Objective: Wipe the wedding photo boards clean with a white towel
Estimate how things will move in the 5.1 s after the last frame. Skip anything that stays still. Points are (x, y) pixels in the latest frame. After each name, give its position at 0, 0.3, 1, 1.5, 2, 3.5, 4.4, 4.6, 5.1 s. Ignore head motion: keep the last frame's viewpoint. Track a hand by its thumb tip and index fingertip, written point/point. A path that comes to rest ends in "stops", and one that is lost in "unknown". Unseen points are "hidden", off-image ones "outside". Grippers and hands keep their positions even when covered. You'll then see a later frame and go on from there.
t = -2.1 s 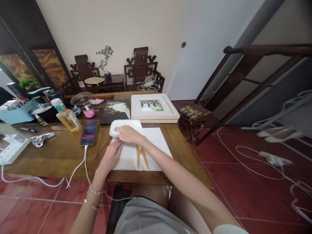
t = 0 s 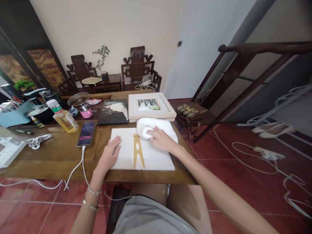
white towel: (156, 130) (161, 151) (149, 138) (149, 155) (145, 147) (138, 140) (132, 130) (124, 128) (157, 132)
right hand: (154, 140)/(147, 141) (159, 169)/(149, 168) (145, 152)/(137, 149) (153, 176)/(141, 175) (141, 164)/(132, 160) (129, 153)/(123, 148) (126, 138)/(122, 138) (119, 135)/(115, 136) (157, 142)/(151, 143)

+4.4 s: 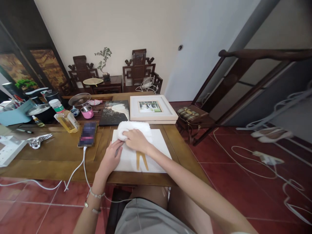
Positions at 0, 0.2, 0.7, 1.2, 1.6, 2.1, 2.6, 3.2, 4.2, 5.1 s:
white towel: (134, 131) (126, 130) (159, 135) (174, 165) (159, 132) (177, 168) (163, 131) (173, 158) (161, 146) (152, 154)
right hand: (128, 139)/(124, 139) (120, 137)/(117, 137) (159, 145)/(153, 145) (181, 186)/(169, 187) (158, 140)/(153, 142) (188, 195)/(172, 193) (162, 140)/(161, 142) (180, 177)/(167, 175) (165, 162)/(158, 162) (154, 173)/(142, 170)

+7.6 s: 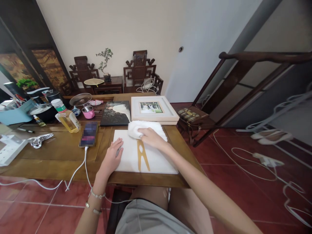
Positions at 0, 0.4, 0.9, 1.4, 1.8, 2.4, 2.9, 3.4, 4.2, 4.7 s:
white towel: (146, 131) (168, 149) (165, 142) (172, 155) (169, 148) (173, 157) (161, 138) (161, 162) (151, 151) (146, 144)
right hand: (144, 137)/(139, 139) (174, 167)/(164, 168) (167, 154)/(160, 155) (178, 173)/(168, 173) (178, 164)/(170, 164) (184, 177)/(172, 177) (159, 147)/(158, 150) (161, 183)/(149, 182) (149, 171)/(138, 168) (143, 158)/(135, 155)

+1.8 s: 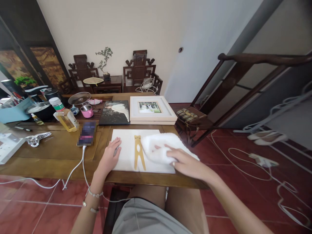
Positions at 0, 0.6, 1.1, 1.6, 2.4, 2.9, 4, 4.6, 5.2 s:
white towel: (167, 148) (170, 157) (159, 138) (158, 161) (149, 151) (144, 143) (144, 137) (141, 166) (131, 130)
left hand: (121, 147)/(124, 142) (121, 147)/(124, 142) (121, 147)/(124, 142) (121, 148)/(124, 141) (121, 148)/(124, 141) (121, 148)/(124, 142) (121, 147)/(124, 141) (118, 144)/(119, 136) (121, 147)/(124, 141)
right hand: (175, 163)/(167, 163) (180, 177)/(169, 177) (157, 147)/(156, 149) (158, 183)/(146, 181) (146, 170)/(135, 167) (141, 158)/(133, 155) (138, 150)/(132, 146) (132, 190)/(125, 183) (125, 139)/(121, 138)

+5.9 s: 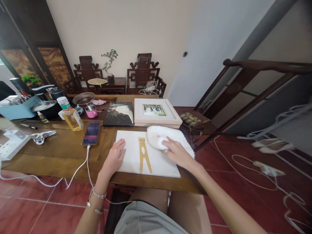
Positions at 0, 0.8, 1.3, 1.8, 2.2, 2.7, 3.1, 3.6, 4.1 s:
white towel: (168, 139) (163, 135) (178, 171) (160, 141) (160, 170) (151, 142) (154, 162) (148, 145) (148, 143)
right hand: (168, 150)/(161, 152) (163, 144)/(157, 145) (188, 192)/(172, 193) (156, 151)/(149, 151) (164, 195)/(150, 195) (148, 157)/(139, 155) (152, 181)/(141, 177) (141, 163)/(134, 159) (144, 155)/(137, 152)

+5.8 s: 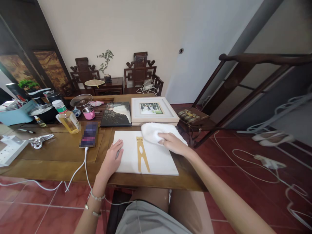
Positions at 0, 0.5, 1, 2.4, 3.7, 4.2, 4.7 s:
white towel: (162, 134) (171, 158) (162, 138) (175, 169) (149, 138) (154, 168) (145, 140)
right hand: (160, 141)/(160, 144) (177, 174)/(167, 172) (162, 148)/(158, 149) (182, 188)/(170, 188) (142, 148)/(136, 147) (150, 194)/(138, 188) (137, 153)/(130, 149)

